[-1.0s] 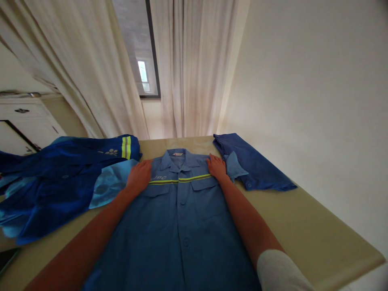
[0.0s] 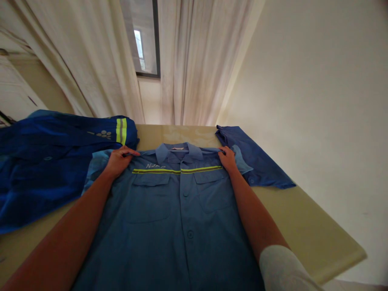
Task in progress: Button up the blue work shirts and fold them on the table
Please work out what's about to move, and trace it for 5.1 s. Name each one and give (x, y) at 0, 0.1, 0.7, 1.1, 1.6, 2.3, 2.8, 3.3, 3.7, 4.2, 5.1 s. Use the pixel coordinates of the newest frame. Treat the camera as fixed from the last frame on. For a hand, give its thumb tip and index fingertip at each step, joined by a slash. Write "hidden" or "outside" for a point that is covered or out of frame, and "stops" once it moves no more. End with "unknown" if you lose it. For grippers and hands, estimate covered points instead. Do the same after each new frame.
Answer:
light blue short-sleeved work shirt: (182, 209) (181, 209) (181, 208) (181, 209) (182, 209) (182, 209) (182, 209) (178, 224) (178, 227) (178, 230) (175, 238)
left hand: (134, 154)/(138, 153) (138, 154)/(140, 152) (145, 154)/(150, 152) (151, 156)/(150, 157) (164, 152)/(161, 157) (156, 165)/(163, 161) (161, 171)/(166, 163) (97, 177)/(77, 174) (127, 178)/(127, 163) (125, 191)/(136, 185) (109, 203)/(121, 198)
right hand: (219, 152)/(215, 150) (216, 152)/(214, 151) (215, 151)/(209, 150) (206, 155)/(208, 156) (197, 152)/(202, 154) (213, 164)/(206, 158) (219, 156)/(212, 153) (166, 179)/(162, 169) (167, 177)/(161, 168) (161, 184)/(166, 160) (147, 161)/(151, 159)

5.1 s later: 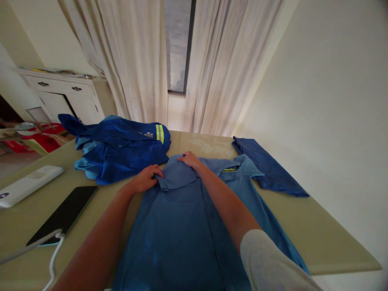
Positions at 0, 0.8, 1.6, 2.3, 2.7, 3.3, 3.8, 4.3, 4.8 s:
light blue short-sleeved work shirt: (197, 218) (195, 216) (191, 212) (189, 198) (186, 199) (186, 200) (186, 202) (186, 205) (186, 206)
left hand: (155, 181)/(162, 180) (156, 170)/(154, 170) (168, 179)/(166, 169) (228, 162)/(222, 159) (220, 162)/(223, 162) (225, 157)/(224, 159) (220, 159)/(220, 161) (219, 161)/(217, 159) (211, 158)/(208, 153)
right hand: (178, 158)/(180, 157) (178, 154)/(180, 154) (239, 167)/(243, 167) (239, 168)/(242, 171) (240, 167)/(245, 164) (236, 170)/(236, 166) (234, 173)/(241, 165) (243, 174)/(241, 168) (237, 180)/(233, 170)

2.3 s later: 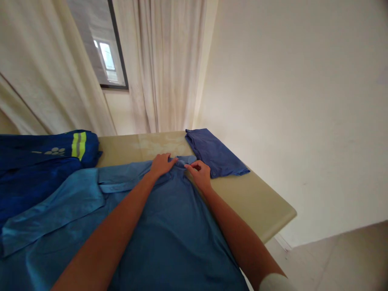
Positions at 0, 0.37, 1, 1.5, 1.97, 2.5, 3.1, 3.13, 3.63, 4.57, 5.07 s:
light blue short-sleeved work shirt: (127, 222) (126, 224) (124, 227) (123, 230) (126, 232) (126, 234) (125, 232) (125, 232) (130, 237) (139, 219) (131, 239)
left hand: (177, 159)/(172, 157) (169, 162)/(174, 160) (172, 156)/(173, 158) (166, 159)/(168, 161) (166, 162)/(165, 159) (158, 160)/(155, 155) (174, 168)/(169, 171) (171, 164)/(167, 165) (141, 160)/(142, 155) (90, 162)/(86, 148) outside
right hand: (186, 165)/(190, 167) (189, 162)/(196, 157) (185, 167)/(186, 162) (184, 170)/(191, 159) (193, 169)/(191, 162) (189, 176)/(183, 168) (187, 172)/(183, 170) (185, 173)/(182, 170) (180, 176)/(180, 170) (170, 150)/(176, 144) (214, 258)/(207, 221)

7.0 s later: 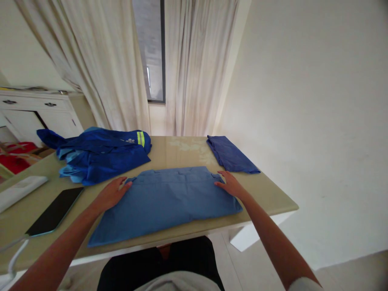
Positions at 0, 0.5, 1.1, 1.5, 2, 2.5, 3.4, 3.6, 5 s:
light blue short-sleeved work shirt: (170, 200) (170, 200) (170, 199) (205, 209) (230, 150) (230, 157) stops
dark blue work shirt with yellow stripe: (108, 155) (108, 155) (108, 155) (108, 155) (108, 155) (107, 153) (182, 176) (179, 182) (166, 186)
left hand: (131, 180)/(129, 178) (138, 173)/(137, 174) (153, 172)/(151, 172) (186, 173)/(185, 176) (208, 165)/(210, 164) (131, 161)/(132, 160) (183, 199)/(186, 190) (164, 190)/(160, 178) (174, 162)/(169, 157)
right hand: (215, 181)/(216, 171) (210, 174)/(209, 169) (201, 178)/(198, 172) (246, 183)/(243, 179) (209, 138)/(204, 133) (186, 164)/(185, 160) unknown

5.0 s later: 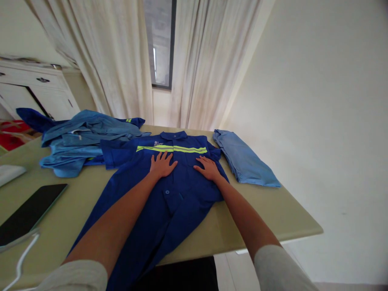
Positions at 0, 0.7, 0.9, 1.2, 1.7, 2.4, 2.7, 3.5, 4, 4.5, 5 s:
dark blue work shirt with yellow stripe: (167, 188) (168, 201) (170, 199) (171, 204) (173, 199) (174, 198) (174, 199) (174, 199) (174, 193) (174, 195) (175, 196)
left hand: (177, 161)/(172, 154) (177, 166)/(176, 158) (173, 167)/(175, 160) (171, 170)/(174, 166) (171, 172)/(175, 165) (175, 169)/(175, 170) (174, 168)/(174, 169) (176, 173)/(179, 167) (175, 154)/(175, 157) stops
right hand: (195, 166)/(196, 159) (237, 239)/(230, 231) (206, 224)/(203, 212) (171, 193)/(176, 185) (182, 174)/(181, 169) (176, 173)/(177, 170) (177, 171)/(177, 172) (179, 161)/(177, 158) (178, 157)/(177, 158) stops

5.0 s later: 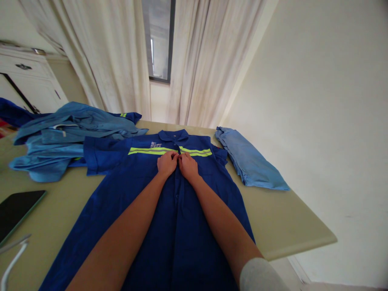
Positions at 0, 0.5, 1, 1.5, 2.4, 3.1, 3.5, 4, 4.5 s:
dark blue work shirt with yellow stripe: (175, 201) (174, 201) (174, 200) (167, 193) (168, 192) (166, 195) (166, 193) stops
left hand: (177, 154)/(178, 155) (176, 154)/(178, 155) (180, 159)/(181, 155) (173, 145)/(174, 150) (177, 171)/(177, 171) (177, 199)/(175, 200) (178, 196)/(175, 197) (184, 180)/(180, 185) (188, 201)/(188, 189)
right hand: (179, 157)/(178, 159) (179, 157)/(178, 157) (185, 159)/(181, 156) (176, 184)/(174, 179) (176, 177)/(178, 178) (174, 213)/(177, 209) (177, 212)/(178, 211) (178, 196)/(185, 196) (182, 184)/(187, 182)

